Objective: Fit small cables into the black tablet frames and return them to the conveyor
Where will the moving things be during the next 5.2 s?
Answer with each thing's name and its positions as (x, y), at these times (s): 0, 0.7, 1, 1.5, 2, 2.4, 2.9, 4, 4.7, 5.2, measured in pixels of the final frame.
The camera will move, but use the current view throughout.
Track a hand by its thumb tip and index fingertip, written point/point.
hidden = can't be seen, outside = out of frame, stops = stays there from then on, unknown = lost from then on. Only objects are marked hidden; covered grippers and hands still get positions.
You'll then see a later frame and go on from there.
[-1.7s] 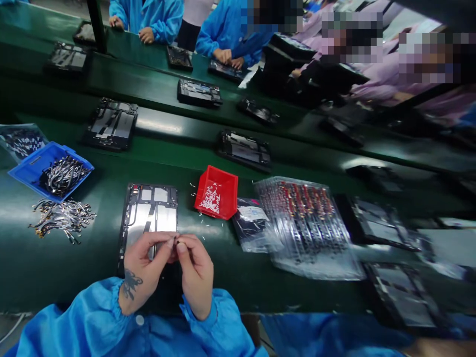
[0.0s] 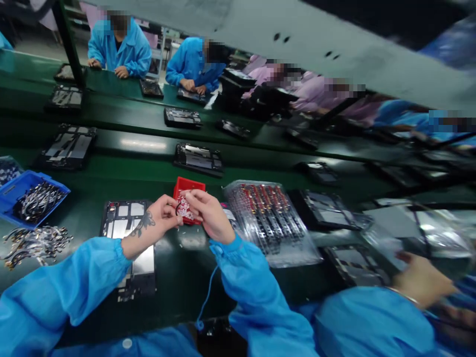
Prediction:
small thin black cable: (181, 215) (188, 199) (187, 201) (188, 195) (177, 196) (162, 192) (113, 252) (106, 237) (115, 232) (116, 232)
left hand: (186, 217)/(176, 208) (188, 201)/(192, 201) (184, 202)/(189, 201) (186, 197)/(188, 199) (176, 196)/(179, 196) (163, 197)/(164, 193) (111, 253)/(111, 261) (103, 242)/(103, 231) (102, 246)/(117, 238) (102, 245)/(117, 238)
right hand: (187, 197)/(187, 201) (193, 203)/(186, 200) (200, 187)/(196, 198) (195, 194)/(191, 198) (198, 192)/(196, 198) (155, 207)/(158, 214) (115, 247)/(123, 256) (107, 234)/(105, 236) (117, 226)/(117, 228) (117, 226)/(117, 228)

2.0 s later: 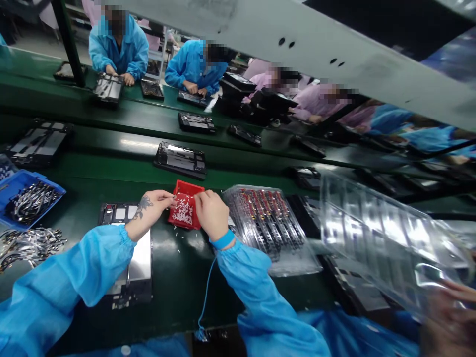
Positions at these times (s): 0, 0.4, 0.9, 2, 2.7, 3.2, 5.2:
black tablet frame: (126, 254) (126, 254) (126, 254) (126, 254) (126, 254) (126, 254) (116, 153)
small thin black cable: (176, 199) (160, 195) (107, 257) (100, 240) (111, 235) (111, 235) hidden
left hand: (175, 199)/(177, 199) (161, 200)/(161, 196) (105, 258)/(105, 266) (98, 245)/(98, 234) (96, 249)/(112, 241) (97, 249)/(113, 242) (109, 174)/(113, 164)
right hand: (196, 195)/(195, 201) (152, 211)/(155, 218) (109, 252)/(118, 261) (102, 238)/(100, 239) (113, 229)/(113, 231) (113, 228)/(112, 231) (201, 158)/(196, 155)

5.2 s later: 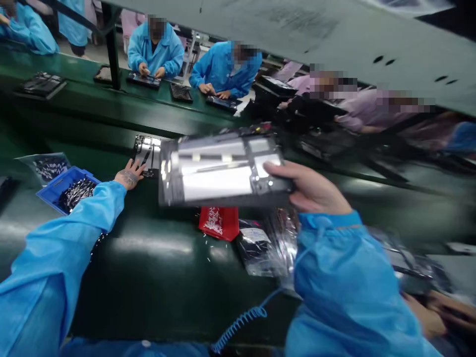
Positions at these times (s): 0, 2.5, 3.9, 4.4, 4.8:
black tablet frame: (150, 156) (116, 156) stops
black tablet frame: (223, 171) (154, 244) stops
small thin black cable: hidden (113, 251) (178, 264) (167, 263) (159, 254)
left hand: (141, 176)/(144, 166) (96, 263)/(96, 257) (170, 271)/(168, 276) (163, 257)/(159, 258) (163, 259)/(164, 252)
right hand: (253, 174)/(244, 169) (257, 271)/(253, 275) (174, 280)/(170, 277) (175, 266)/(173, 270) (168, 255)/(166, 259)

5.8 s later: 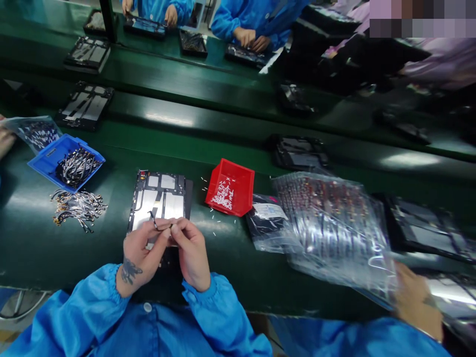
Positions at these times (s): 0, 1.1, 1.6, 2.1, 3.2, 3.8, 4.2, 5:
small thin black cable: (158, 221) (240, 190) (233, 190) (234, 187) (171, 195) (137, 232) (136, 209) (137, 202)
left hand: (167, 233)/(170, 222) (238, 195)/(238, 199) (227, 193)/(235, 194) (230, 190)/(233, 197) (172, 193)/(172, 183) (129, 234)/(131, 233) (130, 210)/(133, 202) (134, 213)/(133, 200)
right hand: (172, 224)/(175, 237) (251, 189)/(244, 191) (257, 180)/(247, 195) (242, 187)/(239, 195) (172, 195)/(170, 204) (145, 229)/(155, 241) (141, 208)/(146, 218) (139, 198)/(138, 200)

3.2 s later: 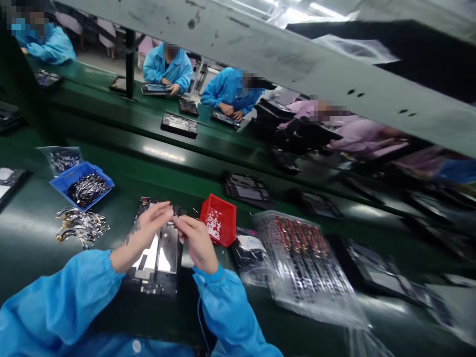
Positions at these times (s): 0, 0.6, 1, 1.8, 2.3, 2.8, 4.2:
small thin black cable: (172, 218) (136, 252) (136, 231) (137, 224) (144, 224) stops
left hand: (174, 215)/(173, 209) (129, 254)/(129, 255) (130, 232)/(133, 225) (133, 235)/(132, 223) (131, 235)/(144, 232) stops
right hand: (173, 218)/(169, 227) (144, 249)/(152, 262) (140, 231)/(144, 241) (141, 220)/(139, 222) (146, 219)/(145, 221) (145, 220)/(146, 221) (147, 216)/(150, 210)

